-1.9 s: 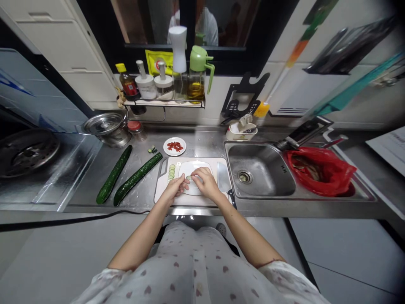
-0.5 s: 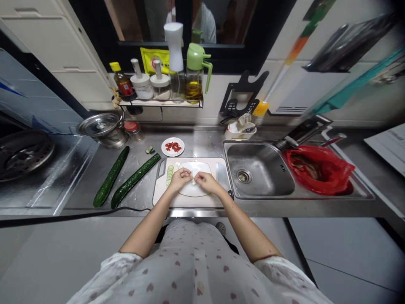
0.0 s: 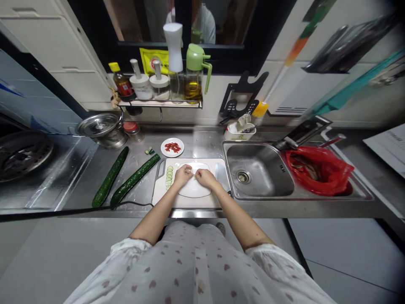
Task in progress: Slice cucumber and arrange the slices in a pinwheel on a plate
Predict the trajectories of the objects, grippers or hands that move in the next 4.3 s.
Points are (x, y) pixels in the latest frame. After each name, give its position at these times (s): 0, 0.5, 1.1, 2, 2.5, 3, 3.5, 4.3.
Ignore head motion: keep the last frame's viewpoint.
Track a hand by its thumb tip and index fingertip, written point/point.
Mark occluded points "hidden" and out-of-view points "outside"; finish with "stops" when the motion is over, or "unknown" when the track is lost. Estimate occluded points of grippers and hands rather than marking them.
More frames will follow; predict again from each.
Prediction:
thin cucumber slice: (194, 175) (194, 171) (193, 169) (192, 167) stops
thin cucumber slice: (168, 184) (168, 184) (168, 184) (168, 184) (168, 184) (169, 185) (169, 187) (185, 178)
left hand: (192, 175)/(192, 169) (191, 172)/(192, 167) (191, 170)/(192, 166) (191, 167)/(192, 164) (190, 167)/(191, 163) (170, 175)/(169, 173) (169, 187)/(167, 188) (186, 176)/(181, 177)
right hand: (197, 174)/(196, 176) (196, 173)/(196, 172) (196, 174)/(194, 171) (195, 172)/(194, 170) (195, 173)/(194, 170) (198, 174)/(197, 171) (199, 174)/(198, 171) (187, 176)/(187, 177)

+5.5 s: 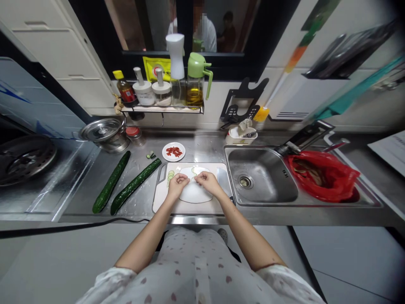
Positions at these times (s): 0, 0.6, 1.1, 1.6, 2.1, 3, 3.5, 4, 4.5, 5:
left hand: (190, 179)/(187, 178) (190, 175)/(190, 174) (190, 174)/(190, 173) (189, 173)/(190, 173) (189, 173)/(190, 173) (191, 172)/(191, 172) stops
right hand: (195, 177)/(197, 180) (197, 173)/(199, 175) (198, 171)/(199, 172) (198, 170)/(199, 171) (198, 171)/(199, 169) (199, 171)/(202, 170) stops

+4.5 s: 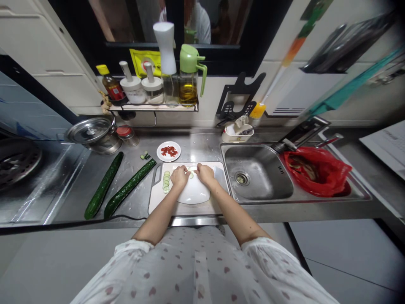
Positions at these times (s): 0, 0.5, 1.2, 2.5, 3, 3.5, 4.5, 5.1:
thin cucumber slice: (165, 188) (165, 188) hidden (165, 190) (172, 190) (184, 193) (186, 187) (191, 189)
left hand: (189, 171)/(187, 172) (189, 171)/(187, 171) (179, 175)/(179, 175) (165, 192)/(162, 191) (171, 188)/(169, 188) (183, 191)/(180, 189) (187, 187)/(183, 177) (191, 188)/(190, 181)
right hand: (195, 170)/(198, 169) (196, 170)/(198, 169) (202, 174)/(202, 173) (203, 189)/(202, 190) (197, 188)/(196, 188) (186, 190)/(185, 192) (189, 189)/(188, 190) (195, 189)/(194, 191)

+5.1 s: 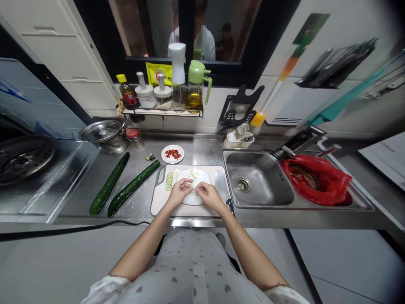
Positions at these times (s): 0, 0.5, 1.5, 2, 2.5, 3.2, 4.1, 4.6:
thin cucumber slice: (194, 188) (202, 191) (204, 188) (205, 187) stops
left hand: (194, 188)/(193, 181) (200, 190)/(203, 186) (203, 187)/(204, 187) (203, 185)/(204, 185) (204, 183)/(206, 182) stops
right hand: (197, 189)/(196, 191) (205, 192)/(205, 194) (207, 193)/(205, 192) (206, 192)/(205, 190) (207, 190)/(206, 187) stops

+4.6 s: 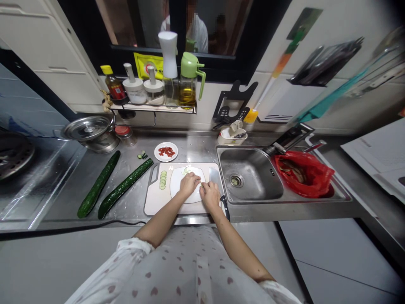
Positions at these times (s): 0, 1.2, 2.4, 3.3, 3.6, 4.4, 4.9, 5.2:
thin cucumber slice: (162, 187) (162, 187) (162, 186) (178, 188) (182, 186) (183, 188) (185, 186) (188, 185)
left hand: (200, 180)/(201, 179) (195, 184)/(196, 181) (160, 188)/(157, 187) (177, 186)/(174, 184) (178, 184)/(178, 182) (184, 187)/(182, 177) (185, 185)/(183, 179) (187, 185)/(184, 181)
right hand: (201, 187)/(202, 186) (206, 187)/(205, 183) (207, 189)/(204, 186) (185, 186)/(182, 183) (185, 184)/(183, 186) (185, 187)/(187, 189) (186, 186)/(188, 188) (189, 184)/(190, 185)

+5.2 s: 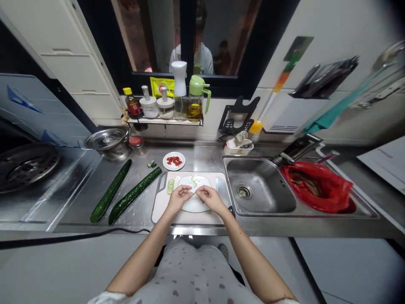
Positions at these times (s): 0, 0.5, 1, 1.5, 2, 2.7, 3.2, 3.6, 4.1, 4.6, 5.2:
thin cucumber slice: (194, 193) (197, 194) (202, 190) (206, 189) stops
left hand: (194, 193)/(191, 189) (196, 194)/(194, 191) (200, 191)/(199, 189) (203, 191)/(202, 189) stops
right hand: (196, 192)/(197, 193) (199, 192)/(201, 195) (204, 188)/(208, 191) (207, 188)/(211, 189) (209, 189)/(211, 190) (212, 188)/(209, 187) (210, 191)/(207, 191) (211, 192)/(205, 188) (210, 192)/(204, 187) (211, 189)/(210, 187) (211, 189)/(209, 190)

